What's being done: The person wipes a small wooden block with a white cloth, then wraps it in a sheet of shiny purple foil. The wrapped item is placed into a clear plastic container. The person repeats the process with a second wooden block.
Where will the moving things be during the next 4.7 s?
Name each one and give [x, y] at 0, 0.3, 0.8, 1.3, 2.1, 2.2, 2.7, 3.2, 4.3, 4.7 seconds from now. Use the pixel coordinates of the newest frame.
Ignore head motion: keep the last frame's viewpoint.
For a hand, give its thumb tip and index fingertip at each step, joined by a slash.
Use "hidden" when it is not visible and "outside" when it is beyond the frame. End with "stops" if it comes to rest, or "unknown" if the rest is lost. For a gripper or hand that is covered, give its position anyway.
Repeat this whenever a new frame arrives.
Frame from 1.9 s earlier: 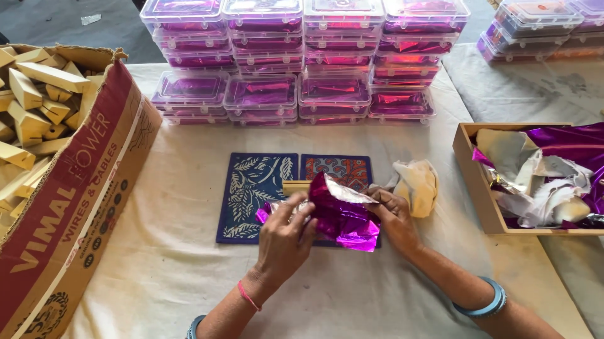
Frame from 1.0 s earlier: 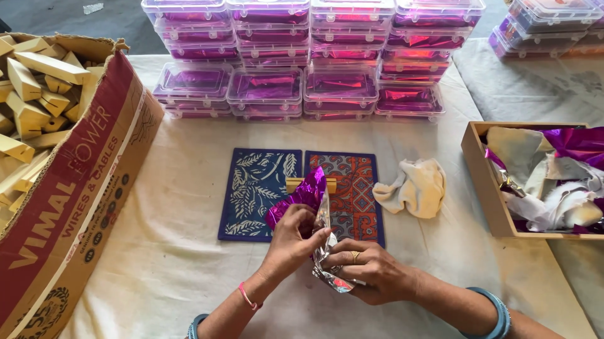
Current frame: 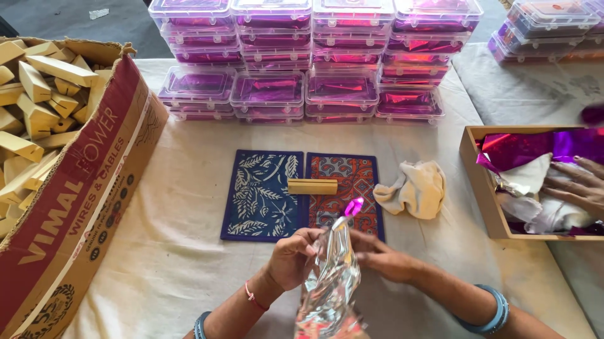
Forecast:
purple and silver foil sheet: [332, 278] [316, 293] [299, 246] [301, 247] [301, 252] [304, 252] [301, 252] [312, 235] [327, 212] [330, 208]
small grooved wooden block: [312, 186] [312, 186] [312, 186] [312, 186] [312, 186] [312, 186] [316, 186] [368, 168] [335, 173] [331, 175]
left hand: [308, 250]/[327, 249] [311, 253]/[319, 255] [276, 199]/[282, 203] [292, 212]/[297, 199] [332, 248]/[338, 221] [336, 252]/[341, 220] [336, 251]/[342, 220] [342, 230]/[343, 200] [331, 180]/[329, 181] [310, 169]/[303, 153]
right hand: [355, 259]/[333, 234] [353, 263]/[333, 249] [359, 220]/[357, 217] [354, 222]/[354, 208] [361, 210]/[358, 198] [361, 201]/[360, 191] [325, 194]/[325, 176] [371, 177]/[381, 163] [342, 179]/[348, 167] [342, 180]/[347, 166]

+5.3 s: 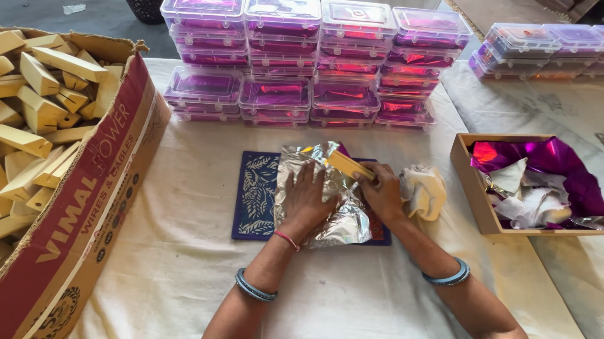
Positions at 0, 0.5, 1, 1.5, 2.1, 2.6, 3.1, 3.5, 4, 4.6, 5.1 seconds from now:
small grooved wooden block: [350, 167] [317, 190] [333, 175] [330, 171] [330, 168] [332, 170] [329, 176] stops
left hand: [339, 197]/[322, 168] [344, 211]/[337, 185] [349, 211]/[333, 171] [350, 211]/[335, 176] [350, 210]/[334, 176] [311, 171]/[305, 161] [324, 186]/[315, 163] [317, 182]/[314, 167] stops
right hand: [354, 175]/[360, 164] [326, 194]/[327, 178] [338, 190]/[343, 167] [339, 184]/[338, 163] [340, 182]/[341, 160] [337, 184]/[340, 163] [340, 183]/[339, 166] [342, 184]/[348, 163] stops

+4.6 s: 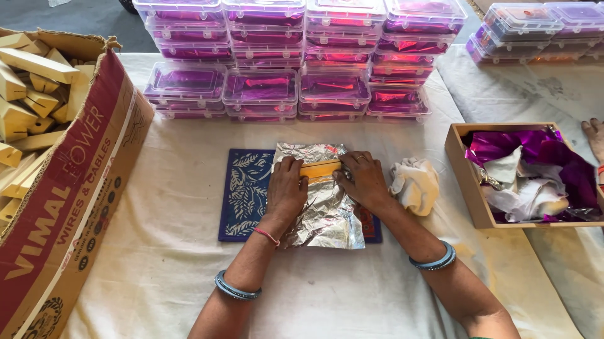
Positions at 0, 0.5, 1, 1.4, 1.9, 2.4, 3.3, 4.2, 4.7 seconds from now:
small grooved wooden block: [321, 169] [320, 170] [320, 169] [320, 170] [320, 170] [320, 170] [319, 172] [317, 175] [322, 182]
right hand: [336, 176]/[341, 158] [336, 176]/[341, 158] [335, 176]/[340, 158] [335, 176]/[341, 159] [334, 175]/[337, 152] [336, 176]/[340, 147] [337, 165]/[339, 151] [332, 169]/[332, 163] [338, 179]/[333, 171]

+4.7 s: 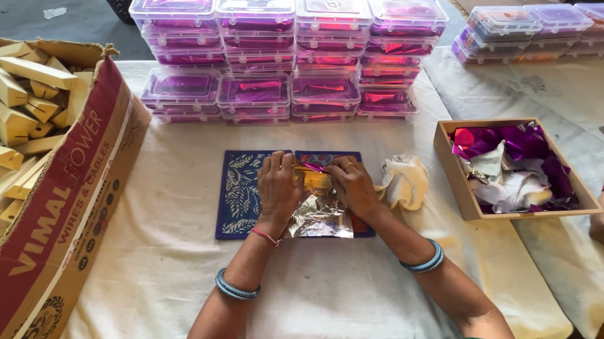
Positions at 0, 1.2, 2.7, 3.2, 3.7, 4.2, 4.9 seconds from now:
left hand: [302, 174]/[293, 156] [299, 176]/[296, 161] [302, 179]/[299, 160] [301, 179]/[298, 161] [299, 173]/[296, 163] [301, 178]/[304, 165] [302, 186]/[303, 176]
right hand: [332, 176]/[327, 168] [332, 179]/[326, 168] [329, 178]/[326, 168] [329, 178]/[330, 166] [332, 180]/[332, 175] [342, 175]/[334, 160] [345, 181]/[345, 170]

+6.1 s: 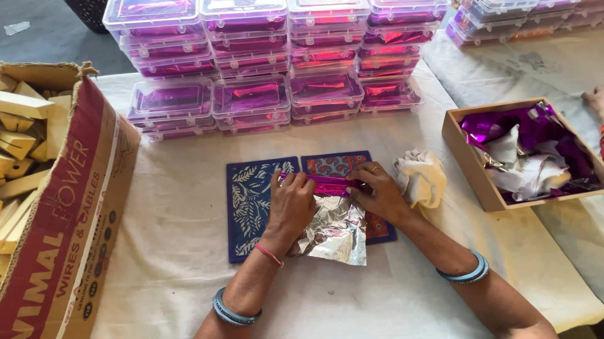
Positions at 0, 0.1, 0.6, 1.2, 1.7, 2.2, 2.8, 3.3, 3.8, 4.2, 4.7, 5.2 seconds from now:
left hand: [311, 197]/[311, 188] [315, 193]/[309, 190] [298, 172]/[289, 162] [312, 193]/[313, 172] [311, 193]/[311, 169] [310, 191]/[311, 171] [310, 192]/[311, 175] [305, 189]/[310, 178] [308, 194]/[310, 188] [308, 195]/[308, 193] [313, 188]/[306, 188] [308, 188]/[303, 170]

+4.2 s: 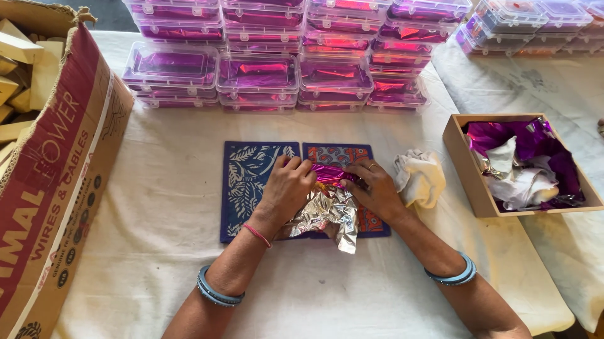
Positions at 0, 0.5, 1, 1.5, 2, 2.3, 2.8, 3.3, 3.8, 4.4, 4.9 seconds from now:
left hand: [307, 182]/[307, 179] [313, 176]/[306, 174] [308, 175]/[305, 156] [309, 174]/[306, 162] stops

